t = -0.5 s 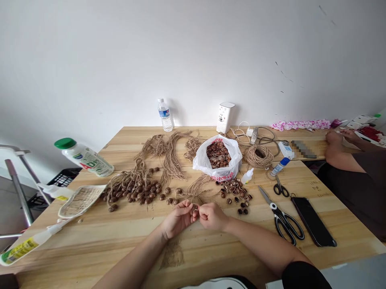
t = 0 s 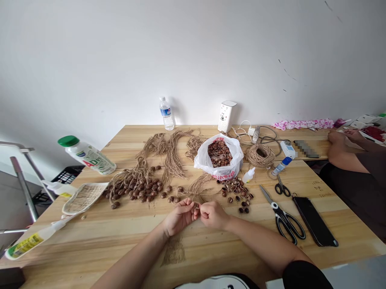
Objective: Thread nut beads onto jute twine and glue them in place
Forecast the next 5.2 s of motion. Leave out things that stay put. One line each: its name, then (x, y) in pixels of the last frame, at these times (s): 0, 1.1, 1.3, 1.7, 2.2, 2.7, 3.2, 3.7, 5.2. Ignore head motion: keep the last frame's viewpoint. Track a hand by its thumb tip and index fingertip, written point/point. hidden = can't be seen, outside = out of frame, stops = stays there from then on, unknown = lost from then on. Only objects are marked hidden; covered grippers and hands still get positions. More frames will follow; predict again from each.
brown nut bead on jute twine: (196, 206) (188, 204) (181, 200) (176, 200) (176, 196) stops
left hand: (195, 204)/(190, 206) (190, 209)/(187, 206) (182, 206)/(183, 203) (180, 200)/(182, 198) (215, 261)/(235, 250) (223, 266)/(243, 263) (223, 265)/(241, 253) (225, 267)/(241, 252) (219, 249)/(236, 241)
right hand: (203, 214)/(209, 217) (203, 214)/(210, 216) (201, 214)/(210, 216) (196, 221)/(204, 224) (208, 252)/(198, 246) (209, 238)/(213, 229) (213, 234)/(217, 220) (209, 232)/(214, 222) (212, 227)/(210, 233)

